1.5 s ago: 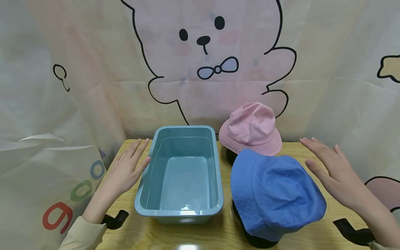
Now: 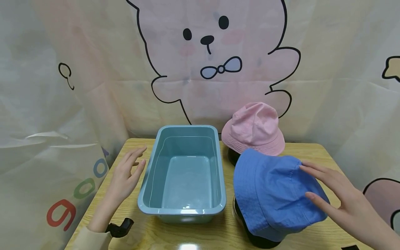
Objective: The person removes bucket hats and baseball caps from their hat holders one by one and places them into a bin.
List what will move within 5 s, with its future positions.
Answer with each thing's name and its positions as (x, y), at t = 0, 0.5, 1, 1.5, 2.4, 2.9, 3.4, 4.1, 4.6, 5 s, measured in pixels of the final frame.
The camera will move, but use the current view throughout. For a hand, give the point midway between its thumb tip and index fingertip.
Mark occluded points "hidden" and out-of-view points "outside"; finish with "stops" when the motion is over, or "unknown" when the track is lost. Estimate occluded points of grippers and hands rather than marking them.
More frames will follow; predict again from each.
left hand: (147, 155) (147, 159) (148, 163) (148, 167) stops
right hand: (310, 183) (311, 189) (315, 191) (316, 191) (318, 186) (319, 185) (319, 185) (318, 178) (312, 167) (312, 163)

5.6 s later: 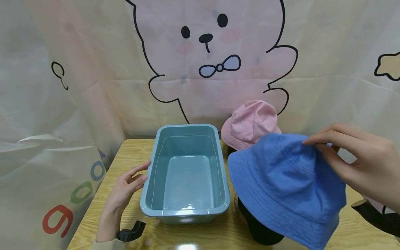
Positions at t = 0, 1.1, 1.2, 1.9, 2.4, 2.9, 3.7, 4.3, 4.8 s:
blue bucket hat: (289, 186) (271, 172) (266, 170) (239, 167) (217, 162) (200, 159) (180, 159) (176, 164) (186, 159)
right hand: (319, 146) (297, 125) (293, 124) (252, 111) (230, 110) (211, 110) (190, 114) (187, 123) (204, 125)

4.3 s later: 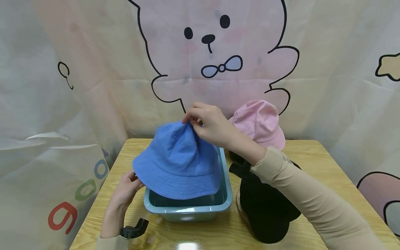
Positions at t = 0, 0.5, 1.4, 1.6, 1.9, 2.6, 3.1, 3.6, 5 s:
blue bucket hat: (179, 162) (189, 157) (194, 162) (192, 165) (191, 171) (191, 176) (191, 179) (191, 181) (194, 178)
right hand: (190, 122) (207, 124) (209, 131) (204, 134) (202, 140) (194, 150) (191, 157) (191, 158) (201, 155)

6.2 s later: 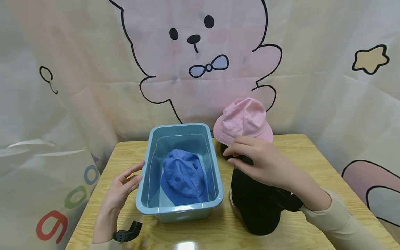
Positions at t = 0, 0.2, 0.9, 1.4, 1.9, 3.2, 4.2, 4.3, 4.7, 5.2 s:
black baseball cap with white R: (258, 194) (258, 194) (258, 194) (258, 194) (258, 194) (258, 194) (261, 186) stops
right hand: (231, 161) (236, 164) (249, 167) (261, 170) (275, 174) (284, 187) (287, 188) (287, 188) (287, 184) (288, 176)

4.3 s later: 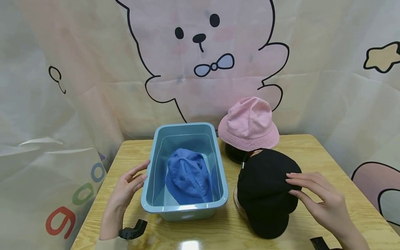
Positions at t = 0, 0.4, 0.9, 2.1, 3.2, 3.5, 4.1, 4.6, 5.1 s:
black baseball cap with white R: (267, 190) (269, 191) (270, 189) (276, 183) (276, 165) (273, 162) (260, 162) (247, 163) (220, 163)
right hand: (293, 190) (294, 186) (294, 178) (303, 168) (305, 140) (302, 135) (279, 130) (255, 123) (227, 120)

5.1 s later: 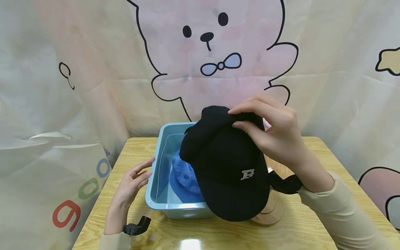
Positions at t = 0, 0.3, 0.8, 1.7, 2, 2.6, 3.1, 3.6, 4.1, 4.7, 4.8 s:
black baseball cap with white R: (227, 162) (202, 152) (195, 155) (188, 164) (190, 168) (190, 169) stops
right hand: (235, 119) (217, 117) (199, 116) (187, 133) (187, 140) (186, 141) (183, 138) (184, 135) (188, 137) (188, 142) (187, 144)

